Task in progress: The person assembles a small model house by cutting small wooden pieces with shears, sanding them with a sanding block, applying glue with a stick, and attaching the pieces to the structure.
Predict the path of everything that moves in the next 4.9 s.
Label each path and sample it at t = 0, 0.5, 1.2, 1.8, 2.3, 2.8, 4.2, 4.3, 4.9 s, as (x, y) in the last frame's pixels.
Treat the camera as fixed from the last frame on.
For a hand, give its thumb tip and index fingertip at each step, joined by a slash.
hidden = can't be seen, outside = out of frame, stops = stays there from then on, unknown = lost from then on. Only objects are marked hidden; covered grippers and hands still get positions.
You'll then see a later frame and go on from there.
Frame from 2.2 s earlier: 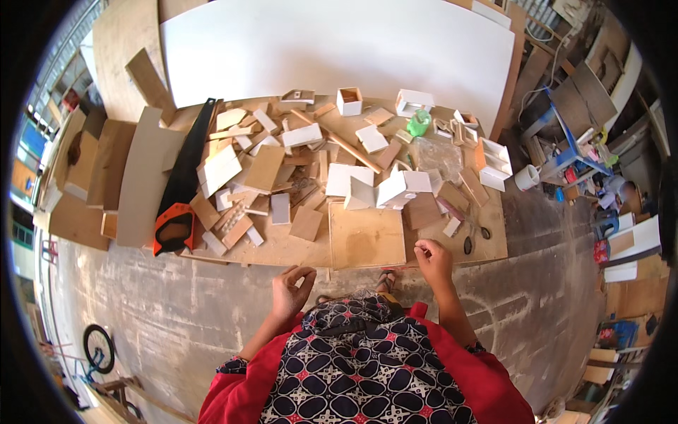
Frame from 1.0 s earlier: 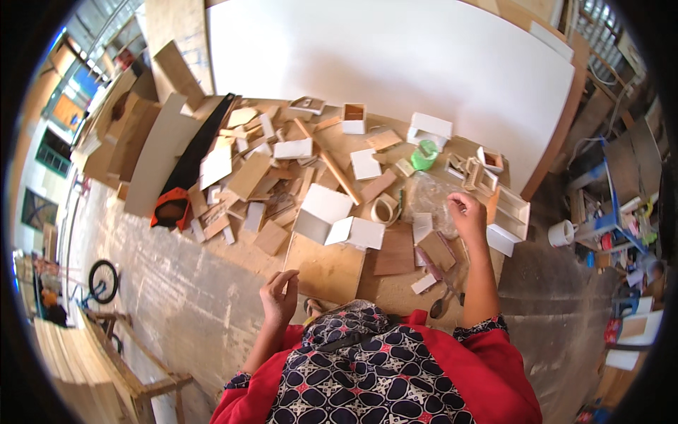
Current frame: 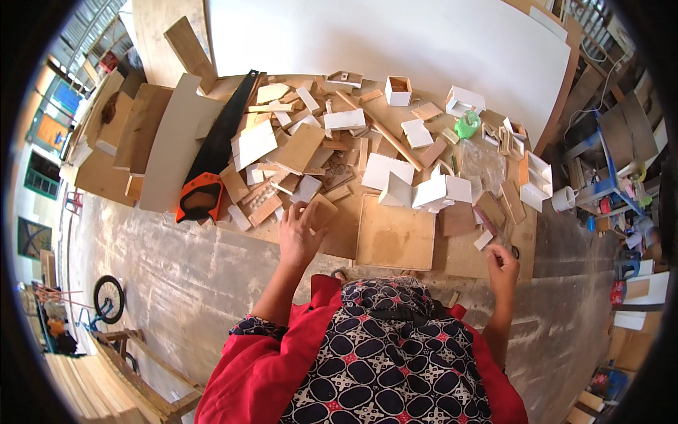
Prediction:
black-handled shears: (506, 240) (506, 240) (506, 240) (506, 240) (506, 240) (506, 240) (495, 242) (496, 244) (500, 277)
tiny wood chip: hidden hidden (355, 159) (340, 271) (366, 248) (385, 260) (461, 262) (461, 260) (476, 256)
left hand: (323, 232)/(315, 203) (341, 192)/(344, 176) (353, 162)/(351, 157) (330, 273)/(327, 267) (360, 258)/(363, 257) (377, 269)/(380, 271) (462, 266)/(461, 271) (461, 265)/(460, 270) (475, 262)/(473, 265)
right hand: (490, 255)/(490, 250) (466, 272)/(468, 265) (474, 304)/(476, 299) (351, 284)/(356, 260) (368, 264)/(367, 268) (385, 267)/(386, 266) (492, 263)/(504, 245) (493, 263)/(504, 245) (491, 296)/(492, 275)

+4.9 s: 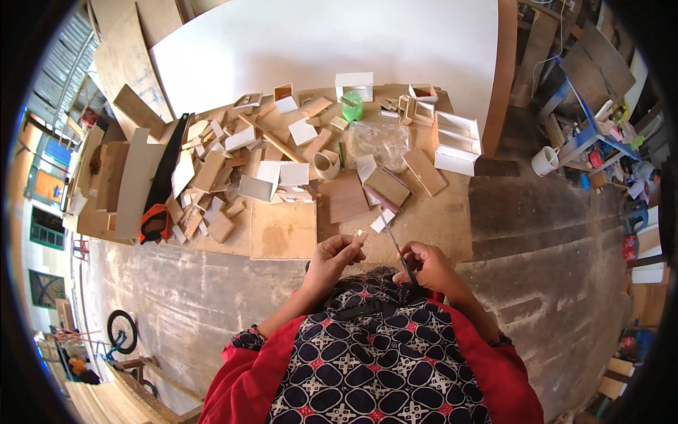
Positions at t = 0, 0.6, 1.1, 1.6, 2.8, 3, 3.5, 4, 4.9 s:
black-handled shears: (402, 258) (394, 271) (392, 278) (397, 271) (403, 254) (401, 254) (402, 260) (407, 263) (399, 254)
tiny wood chip: (360, 237) (378, 254) (380, 262) (390, 260) (398, 242) (398, 245) (401, 251) stops
left hand: (357, 244)/(361, 248) (372, 259)/(377, 264) (375, 269)/(378, 270) (384, 264)/(387, 269) (393, 245)/(395, 251) (394, 248)/(394, 255) (394, 253)/(394, 260) stops
right hand: (397, 281)/(400, 257) (393, 297)/(393, 278) (387, 306)/(385, 280) (389, 301)/(393, 270) (396, 274)/(403, 263) stops

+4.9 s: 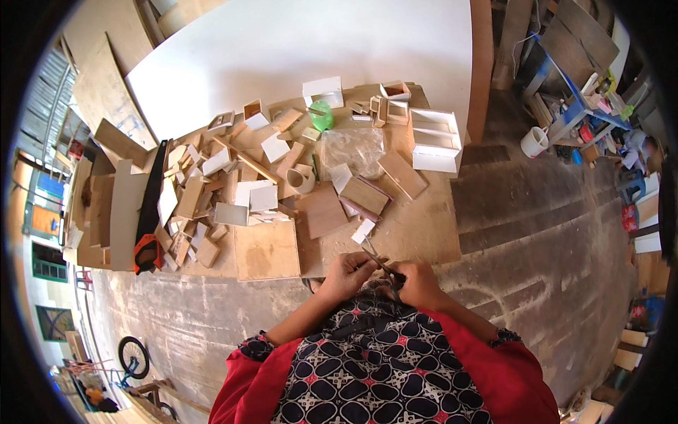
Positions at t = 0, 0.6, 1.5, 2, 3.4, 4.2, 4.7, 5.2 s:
black-handled shears: (381, 265) (385, 266) (382, 267) (383, 269) (380, 270) (382, 271) (396, 266) (387, 265)
tiny wood chip: (381, 261) (383, 258) (380, 259) (380, 263) (377, 259) (379, 262) (362, 249) (355, 248)
left hand: (374, 265)/(378, 268) (375, 262)/(379, 264) (373, 264)/(377, 265) (375, 267)/(378, 267) (370, 264)/(374, 269) (371, 266)/(375, 271) (358, 252)/(366, 250) (352, 252)/(358, 249)

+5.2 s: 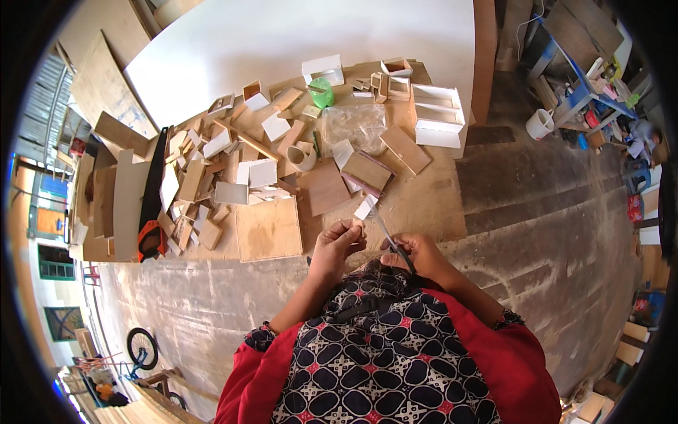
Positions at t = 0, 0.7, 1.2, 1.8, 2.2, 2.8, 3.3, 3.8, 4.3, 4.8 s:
black-handled shears: (391, 242) (379, 243) (392, 229) (418, 204) (419, 201) (400, 192) (397, 191) (401, 194) (406, 197) (412, 183)
tiny wood chip: (358, 225) (358, 225) (320, 217) (253, 205) (253, 197) (255, 197) (256, 196) (246, 205) (262, 230) (305, 251)
left hand: (355, 228)/(361, 226) (358, 233)/(359, 232) (319, 221)/(318, 217) (253, 210)/(249, 207) (254, 202)/(250, 199) (255, 201)/(251, 198) (256, 203)/(252, 198) (248, 211)/(246, 207) (260, 234)/(257, 228) (303, 260)/(306, 250)
right hand: (383, 264)/(385, 246) (374, 269)/(380, 241) (387, 251)/(391, 227) (406, 226)/(409, 210) (409, 222)/(411, 204) (407, 218)/(409, 188) (411, 216)/(413, 183) (413, 214)/(412, 188) (419, 214)/(416, 193) (423, 206)/(421, 188)

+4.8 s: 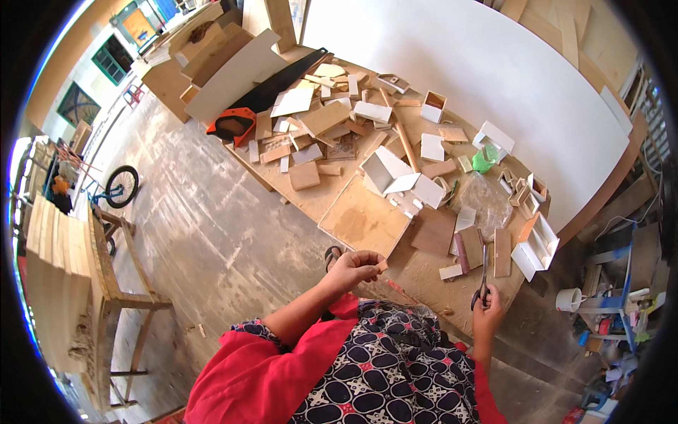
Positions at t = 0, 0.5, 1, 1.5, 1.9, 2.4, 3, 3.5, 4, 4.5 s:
black-handled shears: (484, 278) (482, 280) (470, 277) (439, 258) stops
tiny wood chip: (382, 265) (362, 244) (337, 207) hidden hidden hidden hidden hidden hidden hidden
rectangular tan plywood board: (323, 118) (323, 118) (323, 118) (323, 118) (323, 118) (323, 118) (308, 88) (291, 91) stops
long pale wood strip: hidden hidden hidden hidden hidden hidden (321, 129) (325, 125) (314, 116) (292, 104)
left hand: (376, 270)/(382, 264) (361, 248)/(364, 247) (333, 212)/(338, 208) (295, 161)/(297, 157) (293, 122)/(296, 118) (334, 173)/(339, 168) (305, 110)/(307, 92) (322, 131)/(324, 126) (305, 122)/(308, 117) (309, 136)/(312, 131)
right hand: (477, 300)/(486, 286) (475, 302)/(487, 286) (463, 296)/(474, 287) (432, 276)/(445, 269) (427, 281)/(442, 271) stops

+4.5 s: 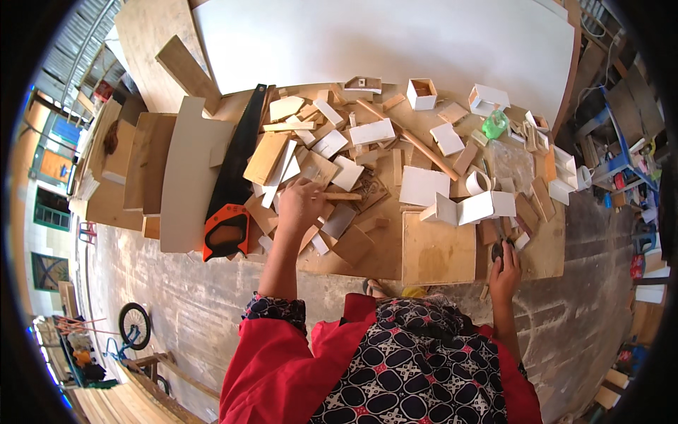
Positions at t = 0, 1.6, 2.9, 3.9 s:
narrow tan wood strip: (339, 196) (409, 303) (476, 301) (532, 290)
left hand: (319, 195)/(319, 188) (380, 282)/(380, 275) (443, 295)/(440, 296) (486, 287)/(484, 293)
right hand: (499, 259)/(506, 242) (418, 300)/(416, 296) (454, 288)/(450, 289) (503, 265)/(505, 253)

